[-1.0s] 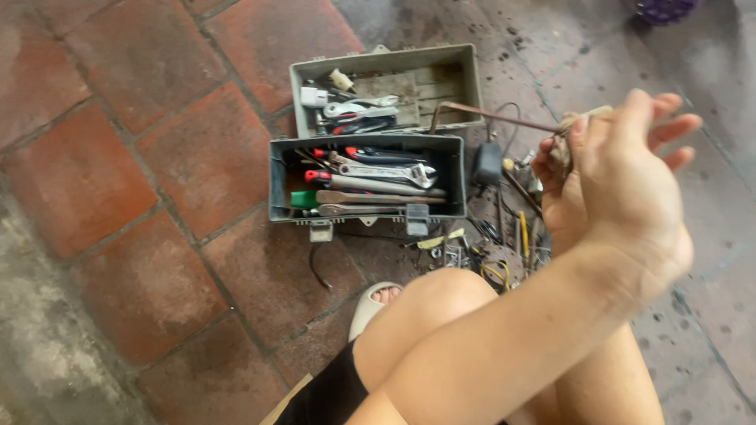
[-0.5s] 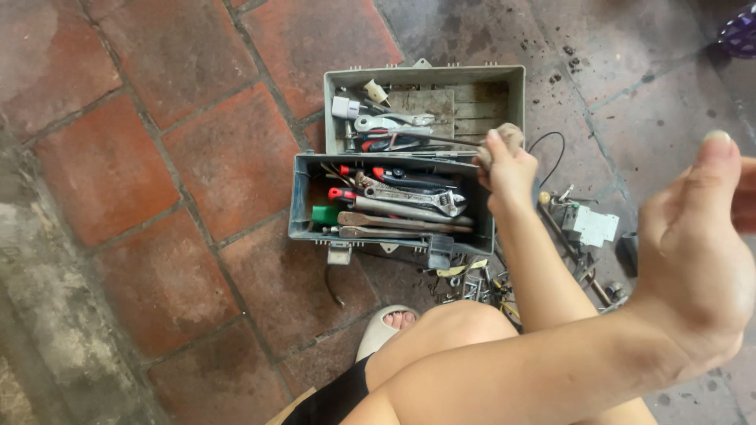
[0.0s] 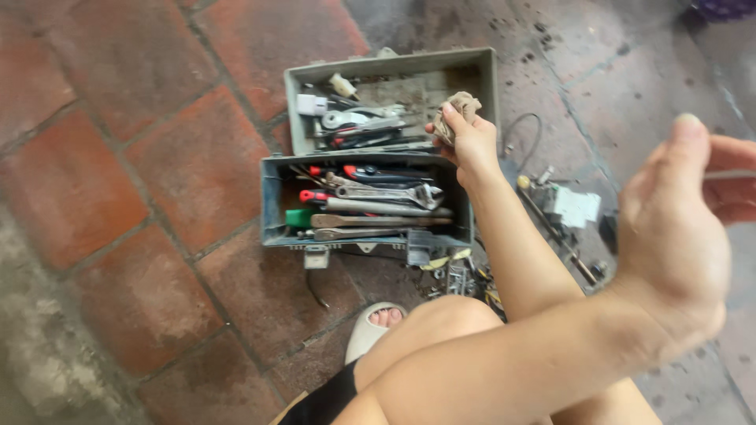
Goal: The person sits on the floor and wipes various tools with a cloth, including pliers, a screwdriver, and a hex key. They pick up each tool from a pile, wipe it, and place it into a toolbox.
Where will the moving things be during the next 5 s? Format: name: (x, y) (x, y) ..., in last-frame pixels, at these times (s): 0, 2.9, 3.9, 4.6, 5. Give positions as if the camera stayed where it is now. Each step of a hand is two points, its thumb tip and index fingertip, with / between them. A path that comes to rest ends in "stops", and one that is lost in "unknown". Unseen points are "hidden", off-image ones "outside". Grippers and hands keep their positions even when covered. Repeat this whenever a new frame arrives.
brown wiping cloth: (455, 114) hidden outside outside outside
green and white glue tube: hidden (531, 326) outside outside outside
left hand: (680, 168)/(745, 189) outside/(745, 278) outside outside outside
right hand: (447, 107)/(443, 115) (523, 331)/(529, 338) outside outside outside

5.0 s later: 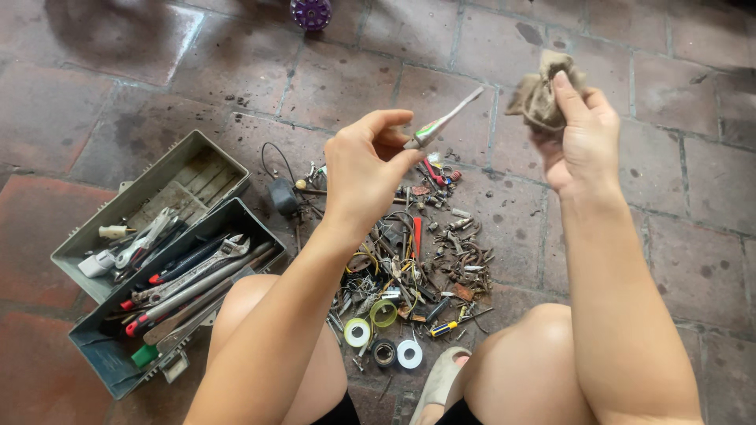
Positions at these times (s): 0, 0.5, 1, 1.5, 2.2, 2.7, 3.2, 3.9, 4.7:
brown wiping cloth: (543, 97) (490, 94) (497, 90) (531, 72) (571, 81) (473, 120) (482, 108) (456, 106) (466, 100)
green and white glue tube: (444, 119) (455, 120) (461, 122) (469, 110) (458, 117) (420, 102) (444, 118) (451, 151) (450, 103)
left hand: (417, 152)/(407, 119) (450, 145)/(452, 148) (444, 148)/(442, 145) (440, 141)/(449, 148) (429, 140)/(423, 139) (435, 119)/(440, 115) (446, 137)/(439, 132) (459, 138)/(471, 151) (450, 130)/(436, 147)
right hand: (559, 80)/(559, 84) (490, 89)/(507, 77) (496, 71)/(503, 70) (537, 54)/(544, 51) (606, 61)/(593, 61) (463, 107)/(450, 98) (486, 92)/(485, 86) (479, 83)/(451, 106) (456, 101)/(444, 104)

